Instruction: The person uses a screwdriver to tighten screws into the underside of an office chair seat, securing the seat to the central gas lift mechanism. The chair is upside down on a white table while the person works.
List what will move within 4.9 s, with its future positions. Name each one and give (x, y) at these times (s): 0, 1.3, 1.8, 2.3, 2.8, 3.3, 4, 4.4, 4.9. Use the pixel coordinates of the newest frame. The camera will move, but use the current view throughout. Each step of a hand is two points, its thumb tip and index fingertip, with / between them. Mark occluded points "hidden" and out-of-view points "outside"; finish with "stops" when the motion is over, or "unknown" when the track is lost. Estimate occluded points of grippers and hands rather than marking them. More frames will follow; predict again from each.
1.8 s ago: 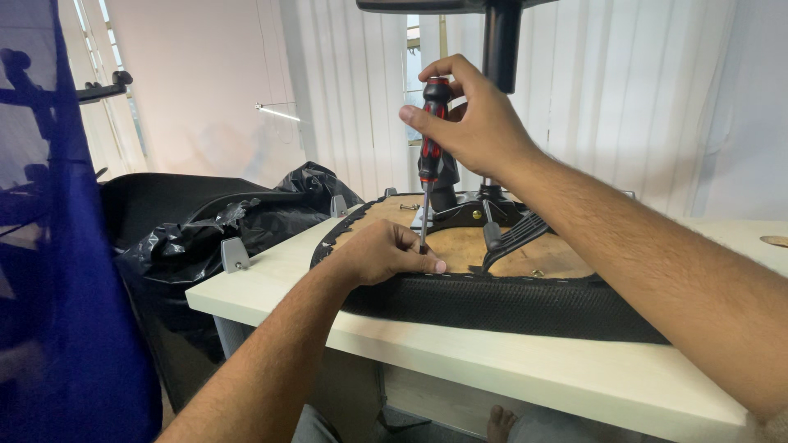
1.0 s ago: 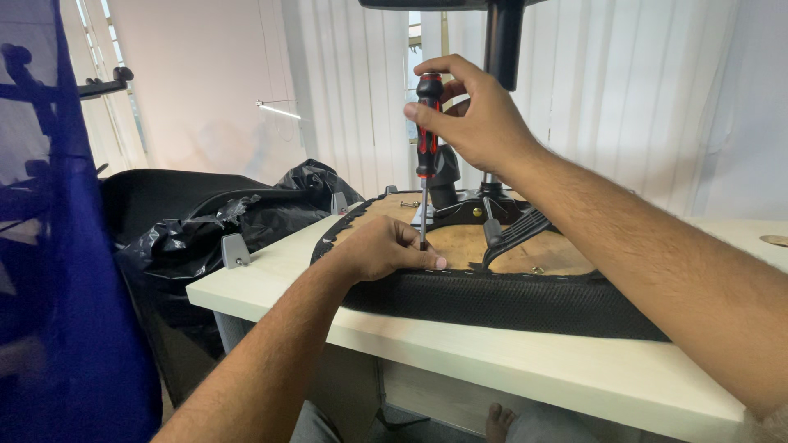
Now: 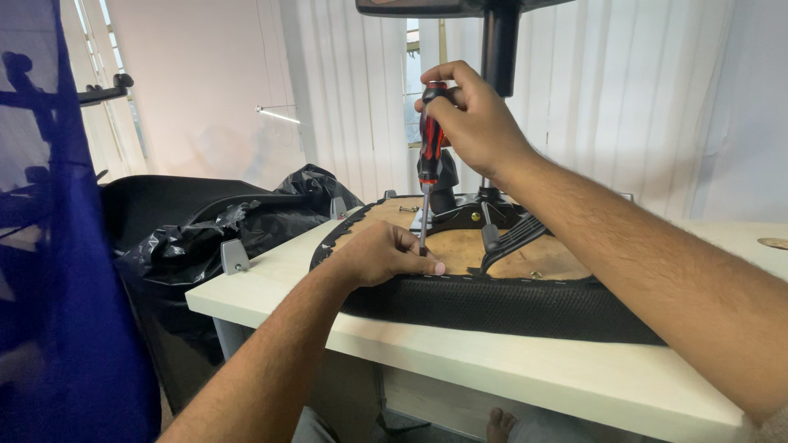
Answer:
right hand: (422, 108)/(423, 79) (412, 103)/(415, 81) (408, 118)/(412, 84) (411, 118)/(415, 86) (413, 108)/(410, 72) (415, 114)/(416, 86) (415, 113)/(417, 84) (413, 118)/(419, 89) (412, 123)/(414, 79)

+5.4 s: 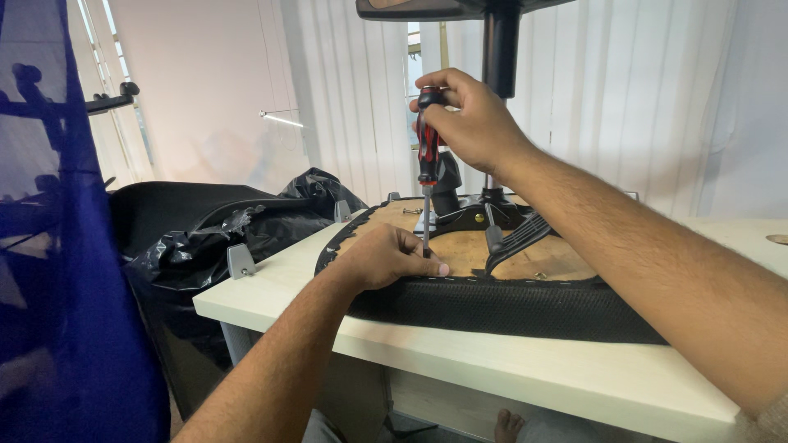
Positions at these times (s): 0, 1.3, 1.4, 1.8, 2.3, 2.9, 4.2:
right hand: (424, 112)/(418, 80) (413, 113)/(413, 81) (418, 105)/(411, 79) (410, 114)/(408, 83) (410, 127)/(415, 93) (415, 120)/(412, 90) (409, 125)/(419, 91)

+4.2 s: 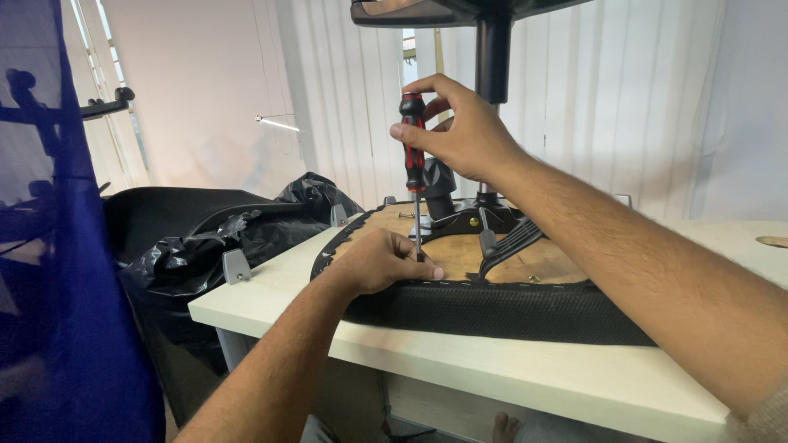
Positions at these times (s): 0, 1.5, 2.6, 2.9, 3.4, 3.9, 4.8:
right hand: (406, 131)/(416, 97) (409, 127)/(409, 87) (412, 123)/(411, 90) (416, 112)/(406, 82) (413, 126)/(415, 95) stops

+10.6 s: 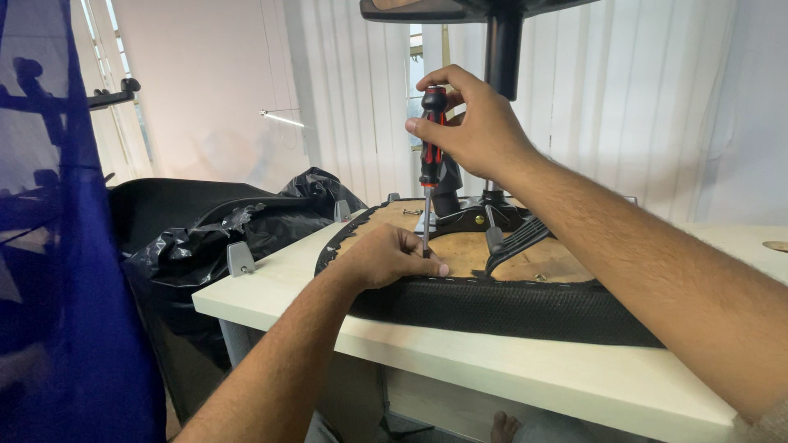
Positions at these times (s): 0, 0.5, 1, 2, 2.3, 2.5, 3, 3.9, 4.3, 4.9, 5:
right hand: (417, 126)/(423, 91) (427, 112)/(423, 84) (419, 121)/(426, 91) (416, 121)/(422, 87) (423, 119)/(422, 85) (418, 122)/(421, 84) (423, 111)/(420, 82) (415, 126)/(421, 90) (420, 125)/(421, 92) (418, 118)/(423, 81) (416, 133)/(427, 94)

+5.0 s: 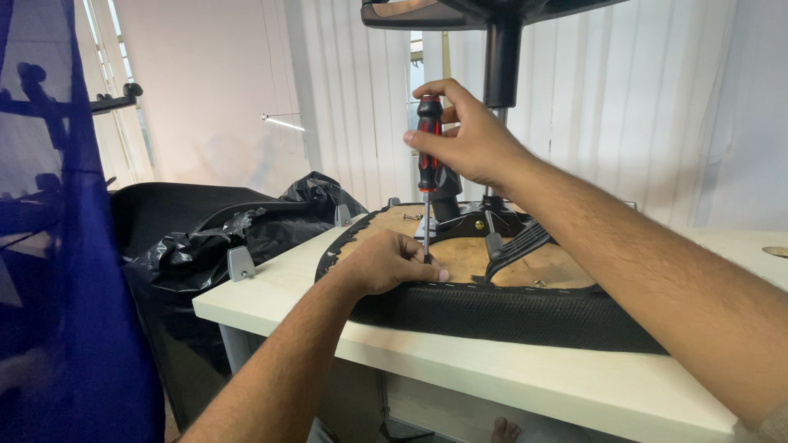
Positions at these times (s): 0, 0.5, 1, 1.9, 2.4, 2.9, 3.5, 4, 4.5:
right hand: (417, 139)/(427, 100) (419, 139)/(426, 99) (419, 121)/(418, 88) (411, 135)/(423, 98) (412, 127)/(415, 91) (415, 127)/(417, 94) (419, 132)/(420, 96) (424, 117)/(424, 95) (420, 132)/(426, 107)

